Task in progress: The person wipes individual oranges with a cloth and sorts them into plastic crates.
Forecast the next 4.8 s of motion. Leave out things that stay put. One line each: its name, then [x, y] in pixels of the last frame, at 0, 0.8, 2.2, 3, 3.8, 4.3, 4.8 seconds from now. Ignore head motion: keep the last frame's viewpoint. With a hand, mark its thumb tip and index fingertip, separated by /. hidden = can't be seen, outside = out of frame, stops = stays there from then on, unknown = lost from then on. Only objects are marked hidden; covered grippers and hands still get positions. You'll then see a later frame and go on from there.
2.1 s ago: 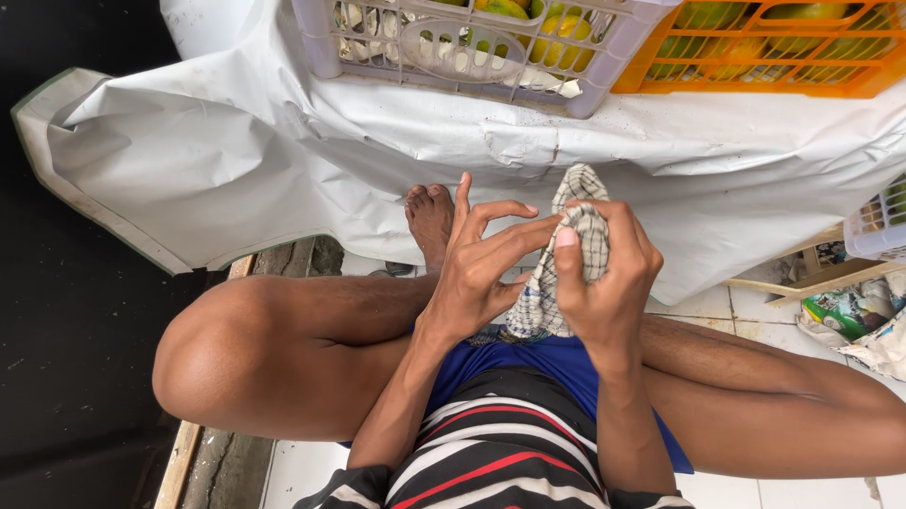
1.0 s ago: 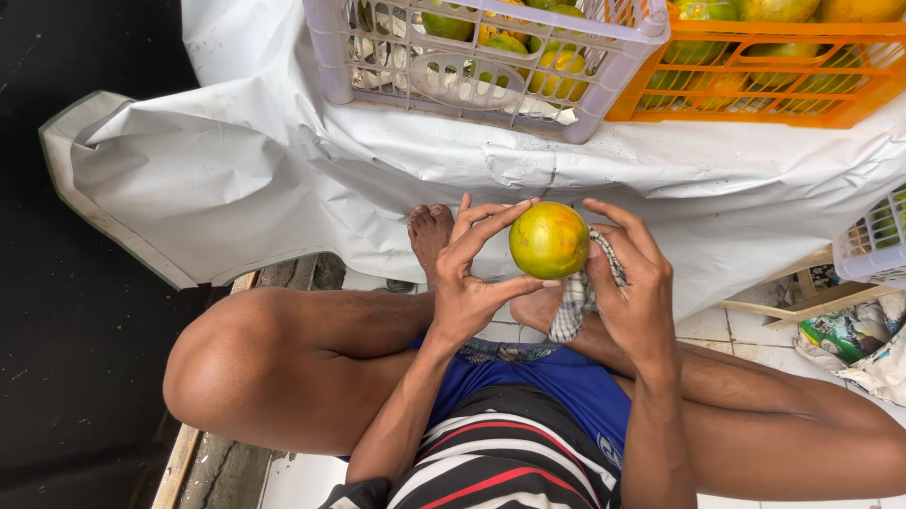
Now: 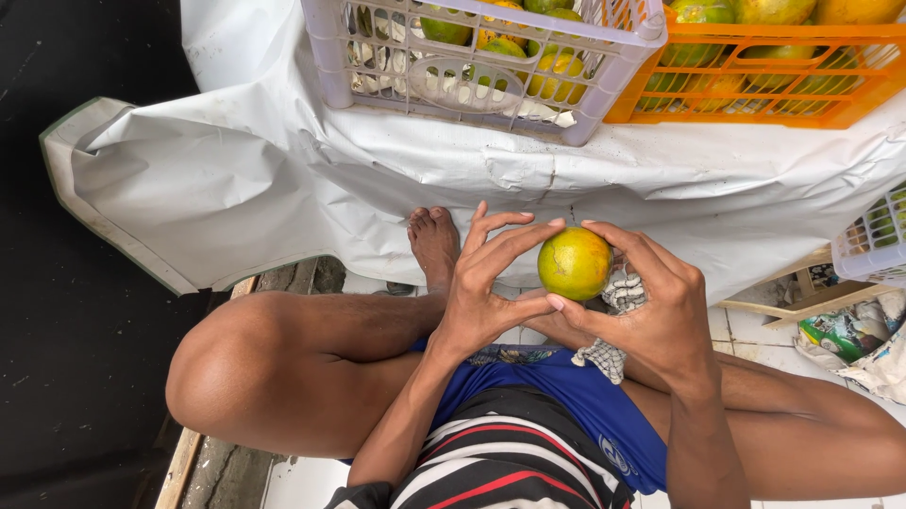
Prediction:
checkered cloth: [617, 304] [769, 220] outside outside outside outside outside
yellow-green orange: [575, 263] [784, 112] outside outside stops
left hand: [566, 308]/[557, 235] [569, 273]/[560, 200] [581, 260]/[575, 203] outside outside [455, 3]/outside [452, 5]/outside
right hand: [562, 304]/[586, 227] [691, 184]/[765, 71] outside outside outside outside outside

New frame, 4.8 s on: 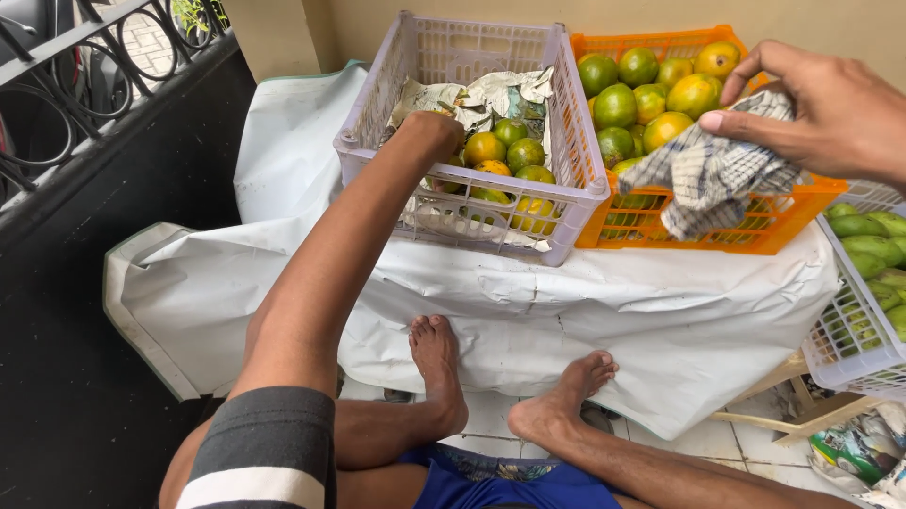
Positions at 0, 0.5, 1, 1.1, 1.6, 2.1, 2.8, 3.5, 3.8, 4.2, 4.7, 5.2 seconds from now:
checkered cloth: [715, 167] [702, 221] [608, 247] [614, 258] [645, 312] [597, 317] [596, 342] [587, 321] [570, 319] [569, 309] [568, 295] [554, 289]
mostly green orange: [447, 170] [454, 166] [466, 147] [471, 135] [508, 50] [538, 266] [539, 301] [542, 310] [529, 306] [533, 303] [550, 305] [529, 298]
left hand: [437, 172]/[445, 159] [431, 169]/[446, 154] [455, 171]/[462, 132] [462, 159]/[462, 123] [532, 48]/[514, 44] [558, 314]/[534, 223] [561, 343]/[543, 257] [562, 351]/[549, 269] [557, 344]/[535, 257] [559, 337]/[544, 262] [563, 337]/[545, 267] [548, 331]/[528, 257]
right hand: [713, 125]/[739, 102] [742, 170]/[685, 174] [668, 251]/[669, 234] [666, 265]/[663, 222] [640, 276]/[658, 237] [626, 288]/[615, 267] [630, 339]/[607, 295] [577, 348]/[565, 317] [573, 333]/[550, 286] [577, 333]/[557, 293] [578, 323]/[551, 279] [560, 324]/[537, 279]

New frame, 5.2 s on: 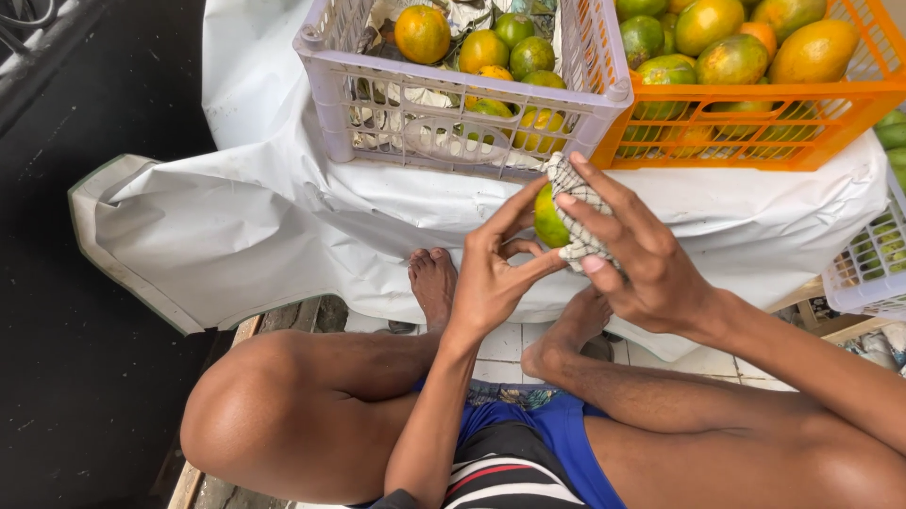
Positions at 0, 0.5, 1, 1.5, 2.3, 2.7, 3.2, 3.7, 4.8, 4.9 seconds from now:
checkered cloth: [579, 212] [521, 269] [534, 323] [533, 329] [537, 342] [540, 349] [535, 338] [541, 347] [528, 355] [520, 339]
mostly green orange: [558, 215] [504, 285] [515, 326] [509, 323] [513, 298] [525, 323] [519, 323] [528, 328] [512, 323] [510, 309]
left hand: [568, 263]/[546, 177] [514, 315]/[503, 241] [519, 360]/[519, 291] [525, 359]/[521, 295] [520, 329]/[499, 266] [533, 356]/[523, 290] [528, 357]/[520, 292] [535, 365]/[530, 294] [529, 356]/[517, 290] [523, 349]/[511, 284]
right hand: [584, 254]/[560, 201] [529, 310]/[494, 269] [526, 352]/[523, 301] [516, 342]/[521, 302] [549, 334]/[557, 299] [562, 324]/[546, 284] [544, 334]/[546, 281] [558, 332]/[551, 284] [537, 325]/[534, 280] [518, 341]/[537, 294]

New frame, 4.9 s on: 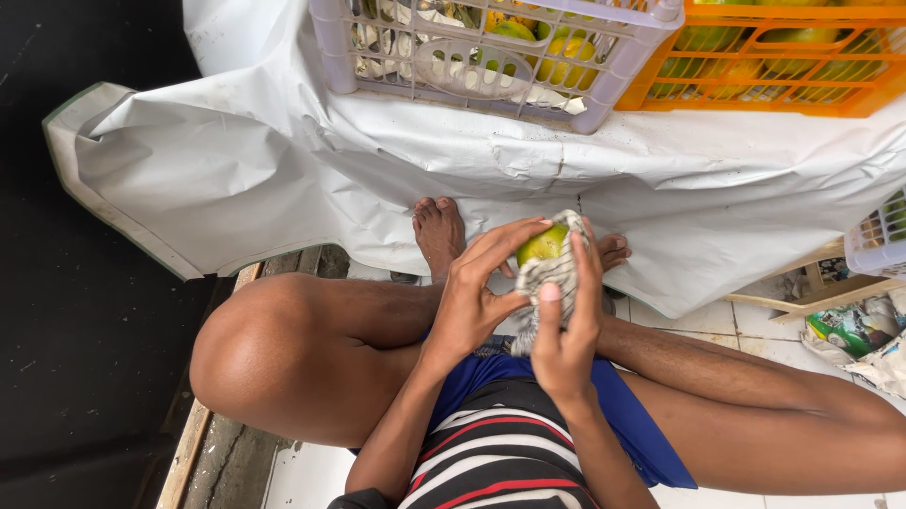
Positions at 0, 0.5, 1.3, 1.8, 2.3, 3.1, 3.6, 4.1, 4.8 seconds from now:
mostly green orange: [542, 247] [531, 240] [538, 282] [538, 281] [543, 282] [527, 243] [536, 249] [533, 242] hidden
left hand: [555, 291]/[545, 219] [535, 267]/[527, 206] [550, 309]/[552, 245] [551, 303]/[552, 246] [554, 307]/[555, 246] [535, 272]/[524, 211] [546, 279]/[533, 218] [544, 270]/[529, 211] [547, 305]/[549, 246]
right hand: [550, 283]/[573, 231] [538, 288]/[553, 240] [562, 261]/[556, 219] [559, 259]/[554, 221] [566, 261]/[559, 220] [539, 304]/[547, 241] [556, 295]/[557, 258] [545, 295]/[557, 237] [553, 275]/[540, 229]

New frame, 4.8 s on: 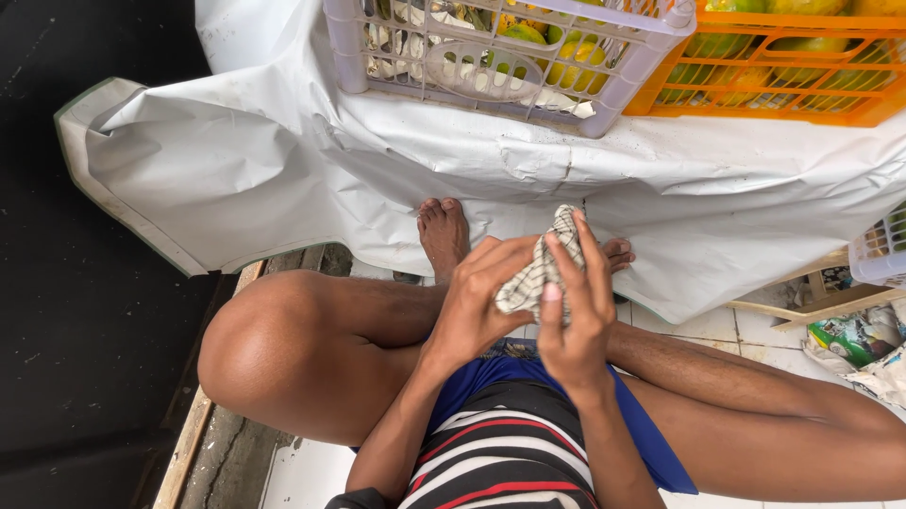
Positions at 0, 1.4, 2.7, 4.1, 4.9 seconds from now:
checkered cloth: [544, 271] [546, 276] [581, 279] [561, 272] [575, 282]
mostly green orange: hidden [535, 258] [559, 291] hidden [554, 264]
left hand: [551, 306]/[555, 247] [553, 288]/[550, 228] [567, 324]/[571, 261] [562, 313]/[558, 257] [564, 304]/[552, 233]
right hand: [559, 276]/[547, 230] [550, 289]/[550, 243] [598, 277]/[578, 236] [555, 289]/[564, 244] [577, 285]/[583, 234]

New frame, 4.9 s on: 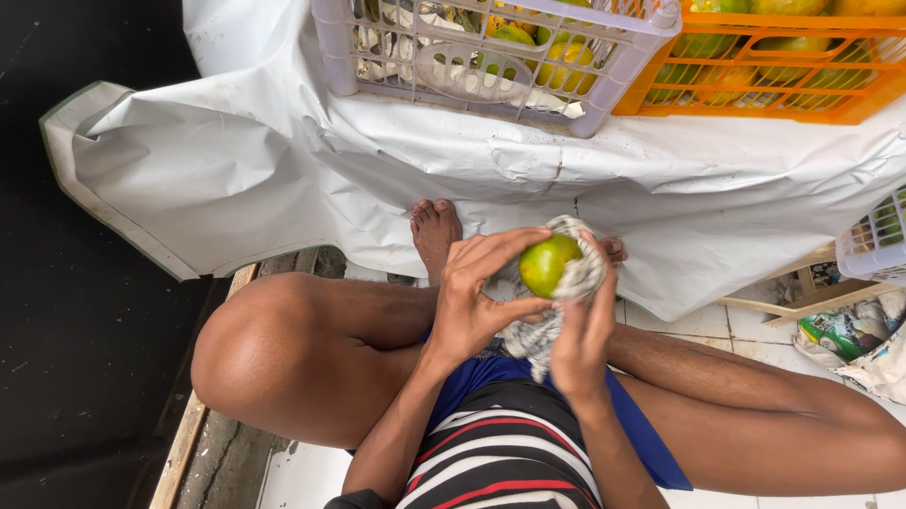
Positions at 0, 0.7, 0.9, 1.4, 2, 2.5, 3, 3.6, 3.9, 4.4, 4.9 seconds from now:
mostly green orange: [549, 264] [546, 268] [559, 296] [554, 291] [556, 275] [548, 268] [551, 279] [554, 272] [548, 275] [548, 282] [549, 289]
left hand: [560, 305]/[547, 234] [561, 313]/[560, 251] [566, 330]/[570, 266] [562, 322]/[561, 259] [569, 311]/[562, 245] [565, 309]/[555, 239] [562, 313]/[559, 246] [561, 311]/[559, 246] [564, 314]/[561, 251] stops
right hand: [572, 286]/[578, 235] [554, 296]/[572, 248] [591, 276]/[570, 244] [581, 271]/[568, 238] [613, 269]/[572, 231] [599, 263]/[583, 212] [601, 270]/[573, 228] [605, 285]/[591, 238] [577, 271]/[574, 212] [568, 274]/[575, 228] [568, 274]/[575, 233]

